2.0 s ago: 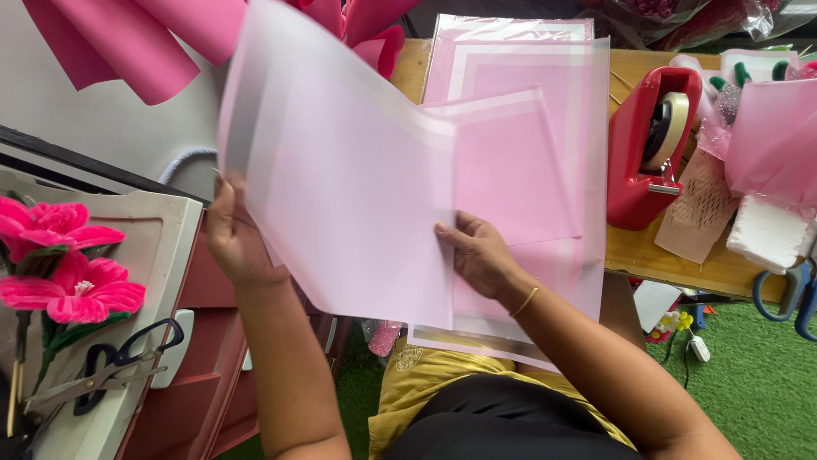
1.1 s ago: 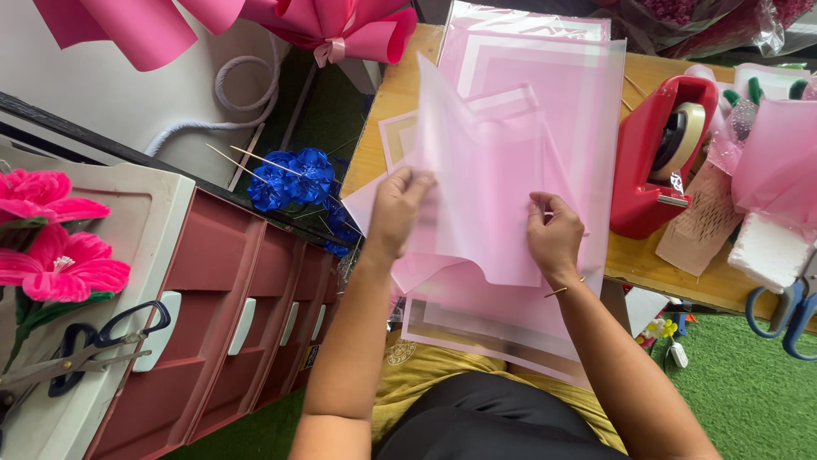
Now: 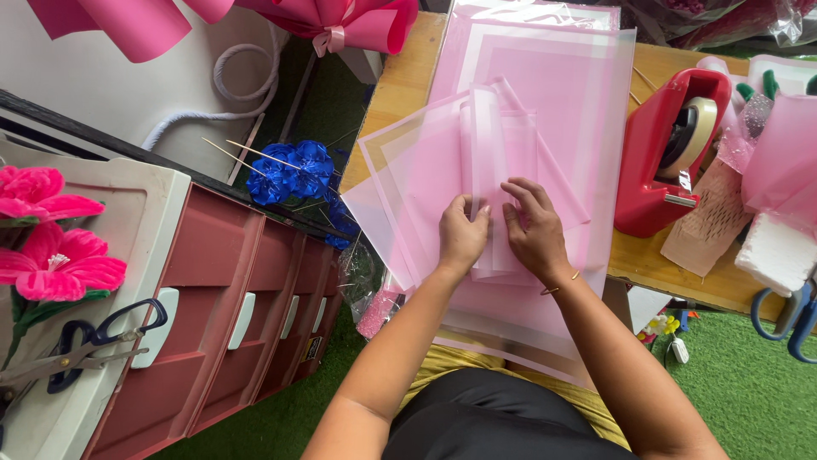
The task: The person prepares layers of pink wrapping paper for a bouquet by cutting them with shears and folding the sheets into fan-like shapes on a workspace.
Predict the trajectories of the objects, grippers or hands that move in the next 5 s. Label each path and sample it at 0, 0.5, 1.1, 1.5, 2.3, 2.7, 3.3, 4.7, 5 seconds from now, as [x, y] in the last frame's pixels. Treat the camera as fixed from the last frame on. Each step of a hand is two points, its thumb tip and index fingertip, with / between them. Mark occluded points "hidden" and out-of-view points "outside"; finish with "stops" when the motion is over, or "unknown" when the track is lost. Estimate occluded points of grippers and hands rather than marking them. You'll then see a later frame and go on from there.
left hand: [487, 209]/[483, 202] [485, 212]/[478, 197] [482, 191]/[504, 168] [488, 183]/[500, 155] [489, 182]/[503, 144] [489, 184]/[506, 155] [498, 177]/[506, 151] [505, 179]/[500, 148] [511, 179]/[501, 148]
right hand: [507, 205]/[503, 185] [497, 210]/[492, 192] [494, 216]/[493, 188] [495, 216]/[493, 187] [502, 214]/[498, 182] [502, 215]/[495, 185] [501, 215]/[499, 183] [487, 217]/[508, 176] [495, 210]/[513, 175]

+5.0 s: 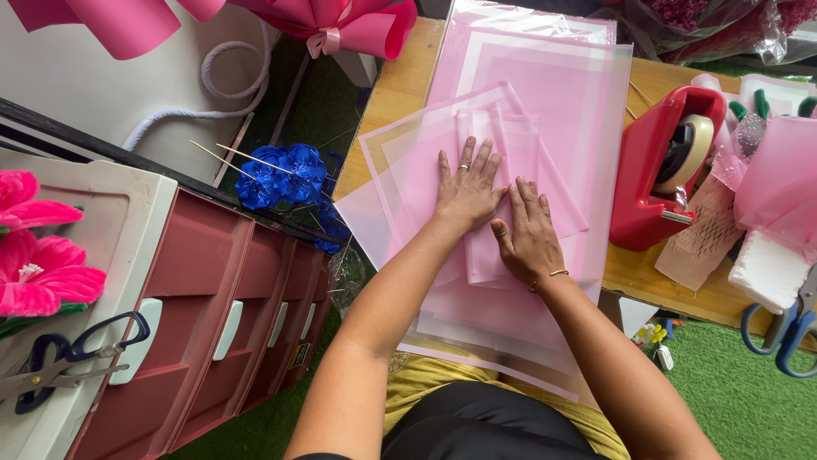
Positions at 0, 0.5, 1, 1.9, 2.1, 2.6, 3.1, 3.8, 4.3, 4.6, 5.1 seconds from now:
left hand: [507, 189]/[497, 158] [506, 192]/[496, 154] [493, 195]/[496, 150] [508, 203]/[499, 142] [509, 203]/[499, 141] [507, 203]/[500, 139] [507, 201]/[504, 140] [506, 198]/[505, 136] [493, 208]/[489, 146] [484, 210]/[491, 144] [485, 208]/[497, 126]
right hand: [491, 221]/[509, 186] [490, 223]/[508, 189] [490, 226]/[486, 195] [683, 209]/[703, 204] [691, 190]/[677, 197] [669, 230]/[661, 232] [560, 213]/[547, 184] [546, 184]/[554, 169] [686, 199]/[689, 201] [667, 240]/[674, 241] [537, 210]/[534, 202]

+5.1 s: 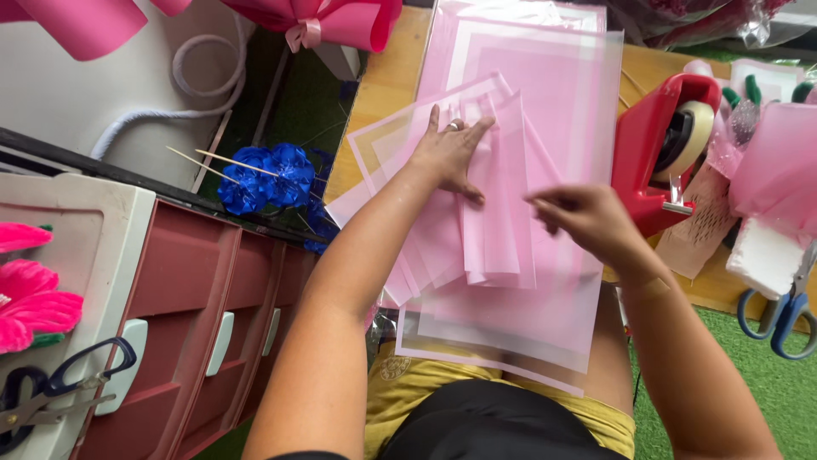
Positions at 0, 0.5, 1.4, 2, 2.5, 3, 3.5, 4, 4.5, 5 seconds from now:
right hand: [537, 207]/[533, 199] [472, 176]/[480, 163] [468, 181]/[476, 172] [480, 183]/[484, 174] [471, 171]/[477, 163] [474, 174]/[479, 168] [469, 171]/[476, 174] [474, 134]/[487, 135] [466, 166]/[474, 159] [467, 172]/[472, 176]

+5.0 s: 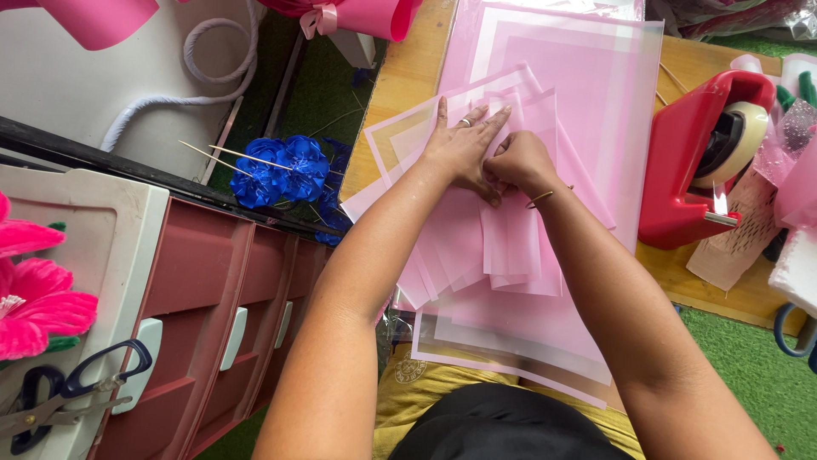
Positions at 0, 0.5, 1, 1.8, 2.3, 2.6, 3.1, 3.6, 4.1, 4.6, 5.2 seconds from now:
translucent pink wrapping sheet: [514, 199] [521, 199] [522, 202] [530, 199] [501, 204] [478, 218] [358, 198] [444, 206] stops
translucent pink wrapping sheet: [481, 181] [481, 181] [481, 181] [481, 181] [481, 181] [481, 181] [496, 169] [633, 128] [506, 203] [484, 218] [579, 198]
left hand: [498, 206]/[508, 109] [501, 208]/[507, 111] [531, 190]/[518, 125] [495, 150]/[458, 114] [473, 227]/[439, 171] [456, 238]/[422, 189] [362, 225]/[338, 198] [432, 222]/[418, 197] [440, 238]/[442, 229] [437, 240]/[434, 228] [512, 211]/[497, 176]
right hand: [487, 171]/[493, 175] [505, 193]/[512, 185] [527, 277]/[529, 253] [536, 280]/[530, 270] [564, 256]/[565, 242] [524, 218]/[534, 195] [563, 174]/[583, 169] [698, 181]/[707, 221] [483, 334]/[479, 304] [564, 230]/[584, 221] [640, 251]/[640, 242]

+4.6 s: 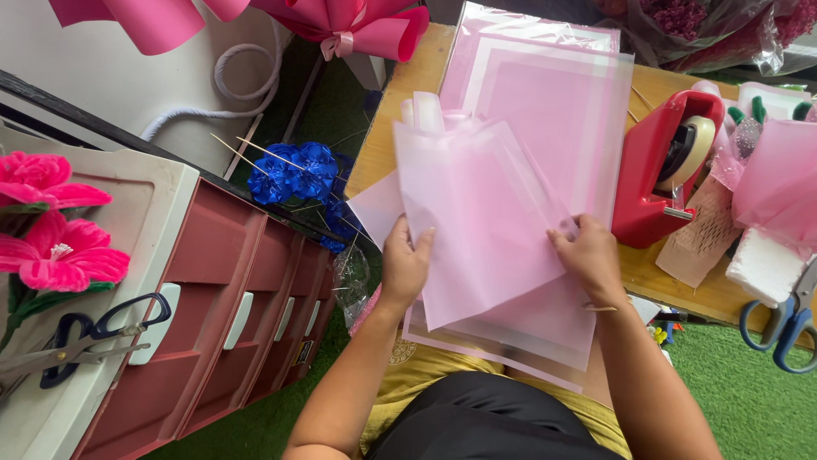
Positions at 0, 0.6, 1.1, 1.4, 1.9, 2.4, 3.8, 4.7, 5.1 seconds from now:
translucent pink wrapping sheet: [477, 220] [562, 201] [563, 169] [572, 165] [536, 175] [521, 176] stops
left hand: [431, 229]/[429, 219] [501, 210]/[488, 178] [531, 236]/[526, 222] [535, 227]/[529, 217] [518, 228]/[528, 216] [494, 195]/[512, 176] [523, 176]/[532, 148] [536, 182]/[532, 139] [542, 171]/[538, 128]
right hand: [550, 233]/[569, 226] [613, 244]/[613, 237] [601, 191]/[592, 187] [633, 188]/[636, 184] [573, 188]/[576, 189] [531, 192]/[535, 192] [522, 203]/[536, 195] [525, 206]/[541, 193] [523, 204]/[548, 187]

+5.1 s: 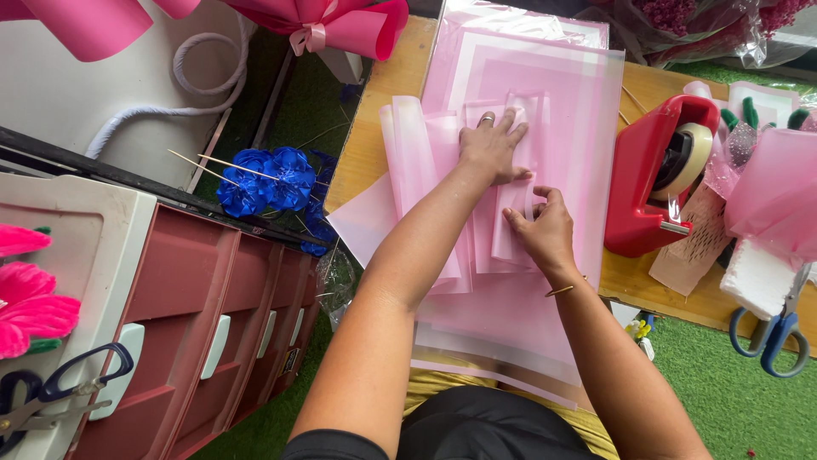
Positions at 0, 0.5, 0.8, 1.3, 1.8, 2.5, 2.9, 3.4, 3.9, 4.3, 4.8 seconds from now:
left hand: [529, 173]/[524, 128] [531, 166]/[517, 123] [535, 157]/[528, 113] [536, 158]/[525, 111] [535, 160]/[542, 127] [540, 160]/[541, 123] [543, 174]/[542, 118] [543, 184]/[543, 119] [538, 177]/[544, 119] [525, 161]/[535, 109] [511, 157]/[534, 118]
right hand: [511, 211]/[536, 191] [515, 211]/[517, 199] [515, 210]/[520, 199] [518, 218]/[527, 202] [522, 214]/[537, 192] [522, 220]/[531, 201] [520, 222]/[530, 205] [515, 237]/[523, 222] [529, 196]/[531, 179] [519, 201]/[525, 174] [514, 202]/[518, 175]

